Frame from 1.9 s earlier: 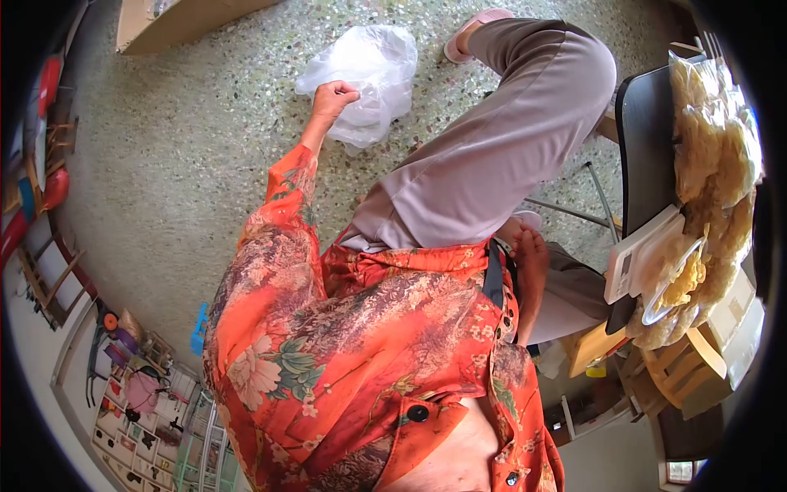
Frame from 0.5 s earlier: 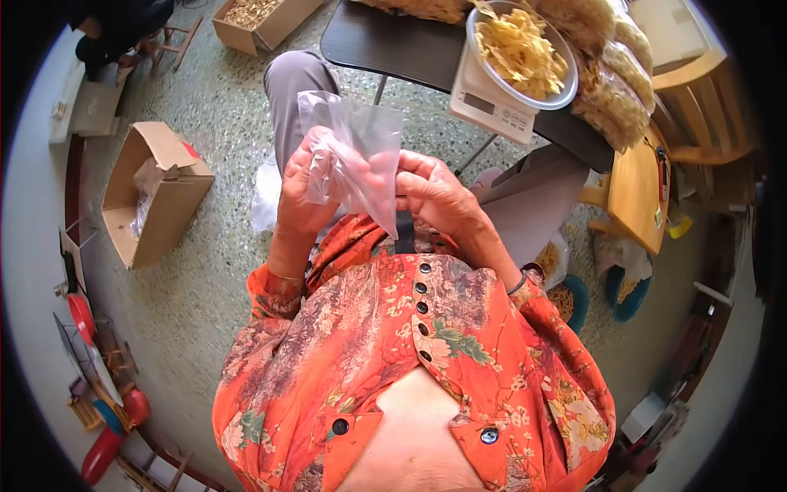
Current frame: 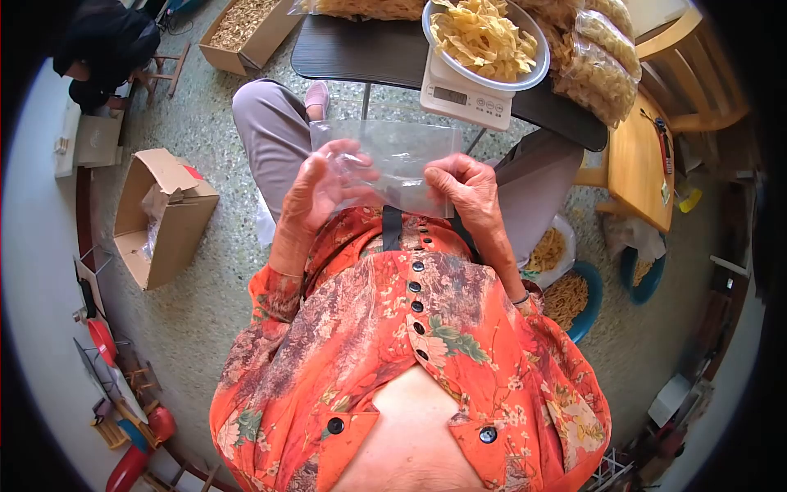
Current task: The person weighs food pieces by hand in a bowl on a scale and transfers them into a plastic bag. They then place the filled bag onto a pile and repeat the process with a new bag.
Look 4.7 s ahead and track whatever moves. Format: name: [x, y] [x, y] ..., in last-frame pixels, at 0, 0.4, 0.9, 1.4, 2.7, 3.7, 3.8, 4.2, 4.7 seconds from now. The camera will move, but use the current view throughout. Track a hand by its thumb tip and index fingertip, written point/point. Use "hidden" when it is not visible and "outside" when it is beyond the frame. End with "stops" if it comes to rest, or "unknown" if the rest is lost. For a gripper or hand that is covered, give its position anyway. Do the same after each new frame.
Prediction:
small clear plastic bag: [386, 166] [395, 166] [423, 177] [431, 185] [406, 173] [325, 49] [332, 46] [346, 45] [338, 43]
left hand: [315, 156]/[355, 143] [343, 150]/[341, 147] [415, 186]/[433, 171] [418, 206]/[428, 193] [382, 196]/[392, 185] [318, 72]/[320, 60] [327, 72]/[329, 59] [345, 70]/[348, 55] [345, 73]/[344, 62]
right hand: [428, 169]/[428, 173] [453, 169]/[447, 175] [433, 176]/[436, 176] [438, 172]/[440, 171] [431, 151]/[431, 149] [534, 29]/[535, 28] [533, 23]/[533, 22] outside [443, 4]/[465, 4]

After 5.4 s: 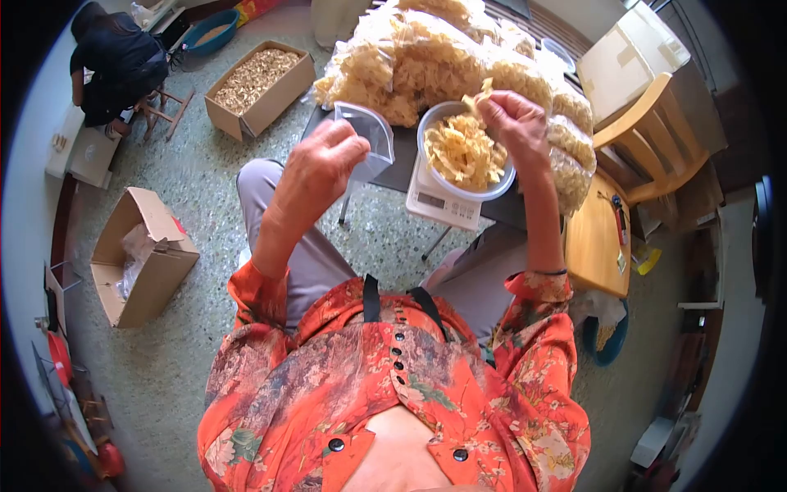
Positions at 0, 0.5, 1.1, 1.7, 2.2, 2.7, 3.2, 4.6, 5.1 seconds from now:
small clear plastic bag: [366, 141] [372, 140] [380, 154] [374, 150] [369, 137] [384, 138] [388, 141] [398, 120] [407, 128]
dried yellow food slice: [477, 98] [487, 102] [384, 124] hidden hidden hidden hidden hidden hidden
left hand: [360, 156]/[363, 152] [360, 142]/[370, 137] [371, 151]/[380, 146] [364, 166]/[372, 158] [362, 150]/[366, 141] [378, 143]/[387, 135] [383, 134]/[388, 124] [396, 121]/[395, 113] [403, 132]/[404, 124]
right hand: [480, 100]/[478, 101] [492, 101]/[493, 99] [400, 126]/[403, 122] [438, 121]/[439, 122] [495, 146]/[496, 140] [487, 145]/[492, 136] [520, 126]/[522, 121] [498, 131]/[498, 127] [497, 146]/[497, 137]

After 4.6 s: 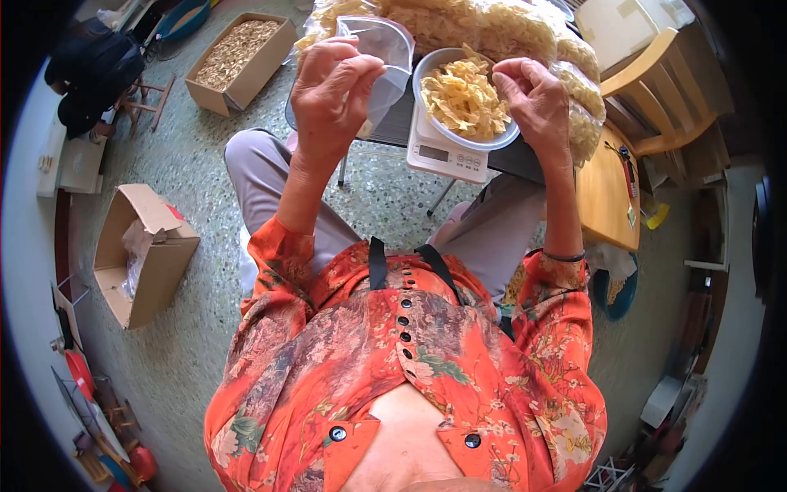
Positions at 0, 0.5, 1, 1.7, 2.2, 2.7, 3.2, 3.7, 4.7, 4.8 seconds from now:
small clear plastic bag: [382, 69] [394, 77] [395, 79] [399, 74] [400, 73] [390, 86] [386, 65] [398, 81] [397, 71] [399, 70]
dried yellow food slice: hidden hidden hidden [498, 74] [463, 48] [393, 58] hidden hidden hidden hidden
dried yellow food slice: hidden hidden hidden hidden hidden hidden hidden hidden [504, 70] [495, 53]
left hand: [380, 70]/[378, 61] [390, 82]/[390, 73] [388, 81]/[390, 72] [393, 82]/[395, 72] [397, 80]/[398, 71] [394, 82]/[397, 72] [374, 65]/[375, 56] [392, 68]/[395, 60] stops
right hand: [498, 75]/[499, 72] [499, 93]/[497, 83] [491, 102]/[487, 82] [510, 79]/[511, 71] [482, 49]/[477, 41] [418, 58]/[409, 44] [511, 61]/[505, 49] [477, 105]/[490, 92] [508, 70]/[511, 66] [503, 51]/[506, 47]

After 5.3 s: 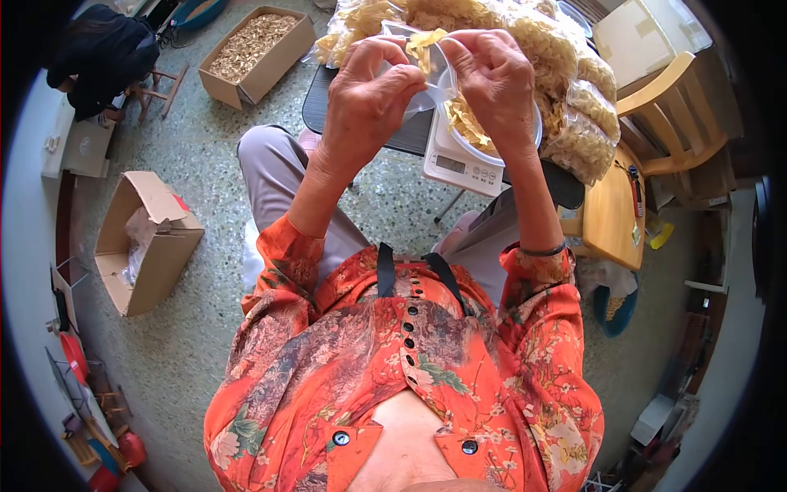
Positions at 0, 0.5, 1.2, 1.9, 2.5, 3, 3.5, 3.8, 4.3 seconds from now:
dried yellow food slice: hidden hidden hidden hidden [507, 74] [438, 58] [422, 77] hidden hidden
left hand: [422, 88]/[422, 76] [404, 84]/[402, 76] [405, 84]/[409, 73] [411, 85]/[414, 75] [411, 86]/[419, 75] [419, 98]/[426, 84] [422, 96]/[425, 87] [411, 88]/[417, 80] [411, 85]/[415, 79]
right hand: [444, 46]/[454, 37] [443, 55]/[447, 54] [512, 82]/[500, 66] [508, 91]/[507, 84] [520, 84]/[520, 83] [463, 68]/[471, 59] [453, 86]/[440, 71] [528, 61]/[522, 47] [508, 65]/[508, 55]

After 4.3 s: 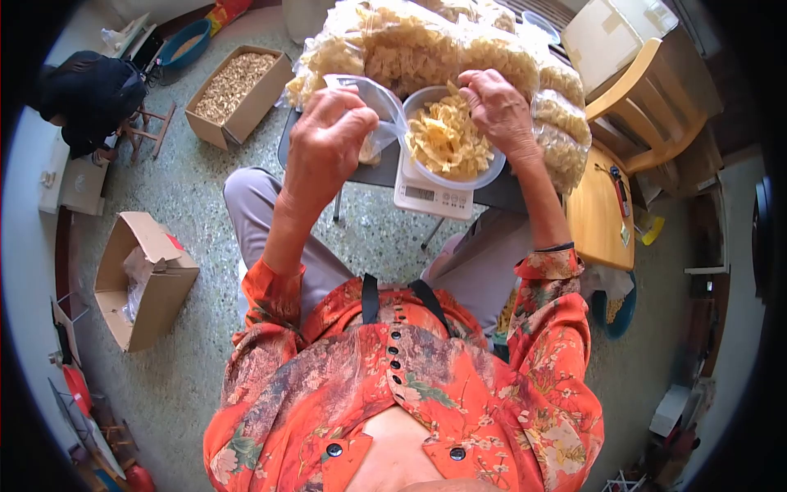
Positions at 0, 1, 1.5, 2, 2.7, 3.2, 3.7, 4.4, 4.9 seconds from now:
small clear plastic bag: [379, 117] [379, 119] [381, 120] [375, 121] [380, 121] [384, 122] [381, 119] [371, 119] [360, 123]
dried yellow food slice: hidden [473, 99] [483, 81] [383, 91] hidden hidden hidden hidden hidden
dried yellow food slice: hidden hidden hidden hidden hidden [472, 120] [449, 93] [374, 120] hidden
left hand: [368, 123]/[371, 118] [368, 124]/[373, 115] [372, 127]/[373, 122] [378, 134]/[381, 123] [372, 122]/[372, 115] [374, 125]/[375, 117] [378, 131]/[379, 124] [370, 134]/[371, 125] [344, 121]/[340, 114]
right hand: [466, 88]/[466, 79] [479, 95]/[482, 89] [495, 71]/[500, 67] [388, 92]/[396, 81] [486, 117]/[479, 108] [483, 120]/[475, 110] [455, 97]/[456, 81] [390, 93]/[396, 77] [382, 86]/[385, 84]

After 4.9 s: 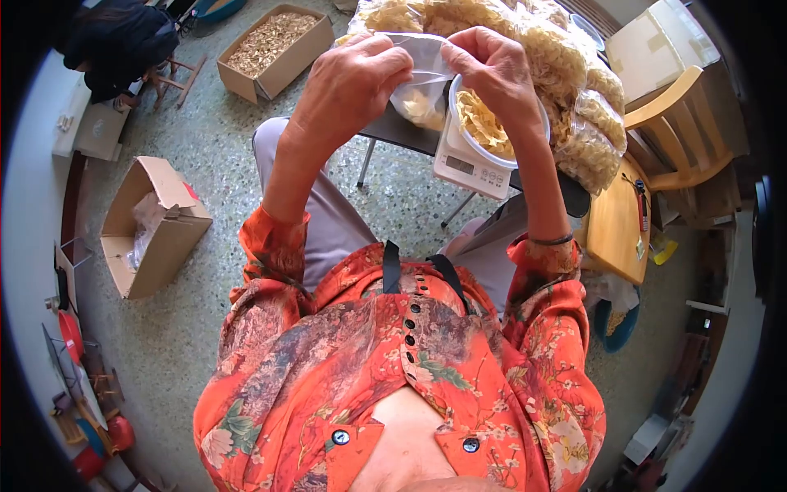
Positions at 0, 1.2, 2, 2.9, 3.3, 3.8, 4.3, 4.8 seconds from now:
small clear plastic bag: [419, 80] [430, 83] [428, 83] [383, 146] [377, 131] [392, 104] [405, 92] [415, 80]
left hand: [405, 75]/[403, 66] [417, 84]/[417, 74] [415, 79]/[410, 72] [367, 142]/[375, 135] [362, 123]/[357, 114] [377, 99]/[381, 87] [390, 90]/[392, 81] [403, 86]/[409, 76]
right hand: [445, 49]/[447, 49] [496, 60]/[490, 65] [458, 99]/[476, 63] [427, 130]/[408, 125] [415, 142]/[434, 135] [432, 87]/[431, 82] [450, 84]/[444, 63] [522, 94]/[523, 84]

